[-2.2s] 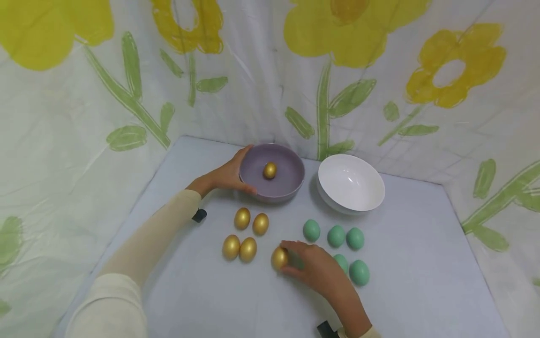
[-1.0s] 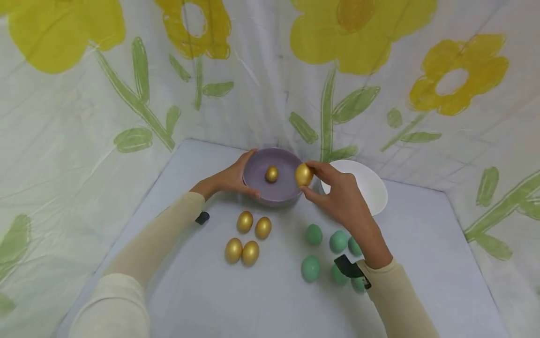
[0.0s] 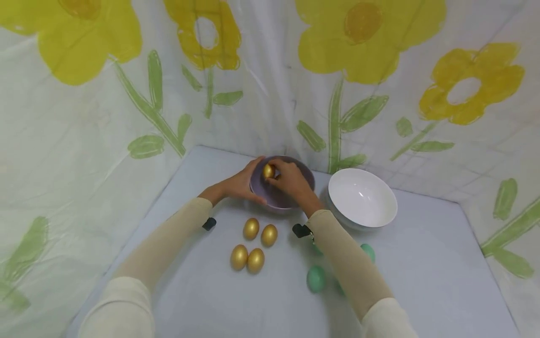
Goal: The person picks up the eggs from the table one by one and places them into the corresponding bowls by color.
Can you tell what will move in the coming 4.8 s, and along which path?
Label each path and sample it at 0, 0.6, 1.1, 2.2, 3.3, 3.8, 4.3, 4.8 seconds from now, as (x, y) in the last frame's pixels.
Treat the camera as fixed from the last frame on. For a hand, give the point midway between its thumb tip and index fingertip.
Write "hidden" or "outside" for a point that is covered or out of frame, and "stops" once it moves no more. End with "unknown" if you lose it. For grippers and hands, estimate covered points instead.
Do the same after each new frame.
golden egg: (268, 171) (270, 176) (270, 175) (275, 182) stops
golden egg: (269, 235) (269, 235) (269, 235) (269, 235) (270, 234) (271, 234) (275, 215) (278, 164)
right hand: (264, 171) (264, 175) (265, 173) (286, 184) (265, 233) (266, 234) (272, 216) (275, 166)

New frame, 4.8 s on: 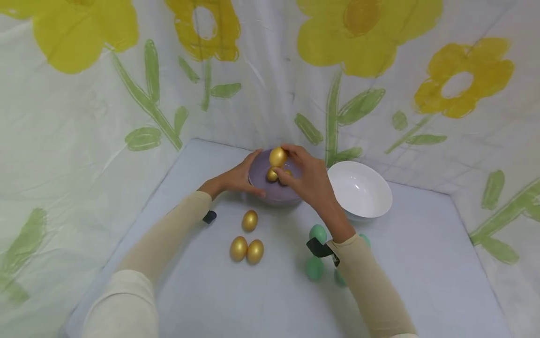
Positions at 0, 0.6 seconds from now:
golden egg: (278, 157) (265, 162)
right hand: (275, 159) (261, 162)

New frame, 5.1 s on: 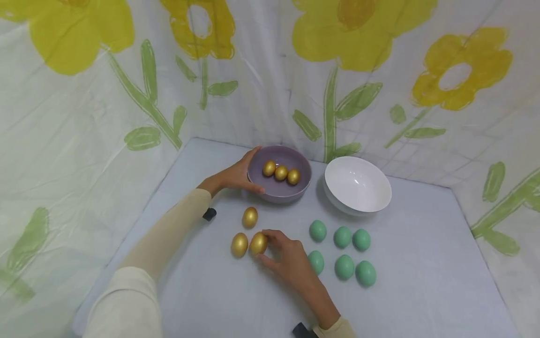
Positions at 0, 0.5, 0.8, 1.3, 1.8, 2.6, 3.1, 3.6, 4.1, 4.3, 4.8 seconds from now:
golden egg: (258, 244) (284, 202) (299, 156) (280, 136) (265, 163) (259, 173) stops
right hand: (257, 245) (282, 204) (298, 159) (278, 139) (261, 164) (258, 181) (259, 179) (262, 160) (273, 150) (263, 171) (236, 233)

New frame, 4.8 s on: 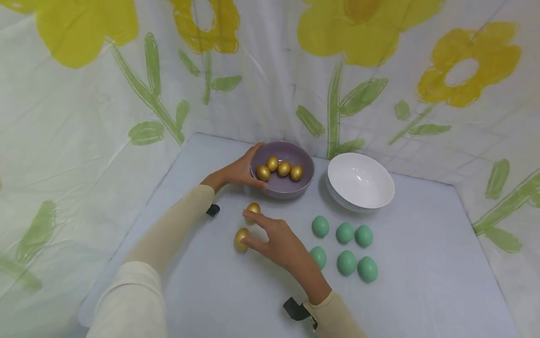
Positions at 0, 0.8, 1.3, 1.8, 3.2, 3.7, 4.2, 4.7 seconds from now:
golden egg: (242, 239) (246, 238) (248, 238) (260, 220) (281, 168) (276, 174) (275, 177) (274, 179)
right hand: (239, 228) (243, 239) (245, 240) (258, 225) (276, 172) (271, 176) stops

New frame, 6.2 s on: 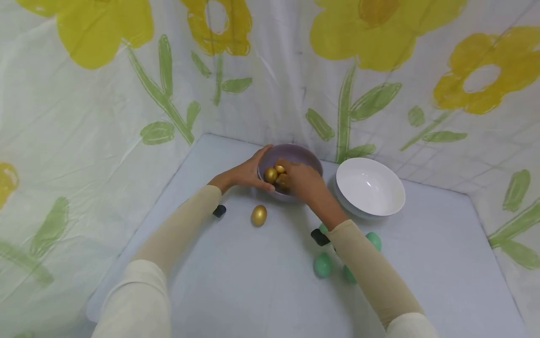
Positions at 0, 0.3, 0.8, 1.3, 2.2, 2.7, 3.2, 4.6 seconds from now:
golden egg: (258, 215) (258, 215) (258, 215) (258, 215) (260, 215) (260, 216) (268, 214) (307, 164)
right hand: (276, 172) (269, 154) (251, 178) (250, 208) (256, 214) (257, 216) (265, 214) (304, 167)

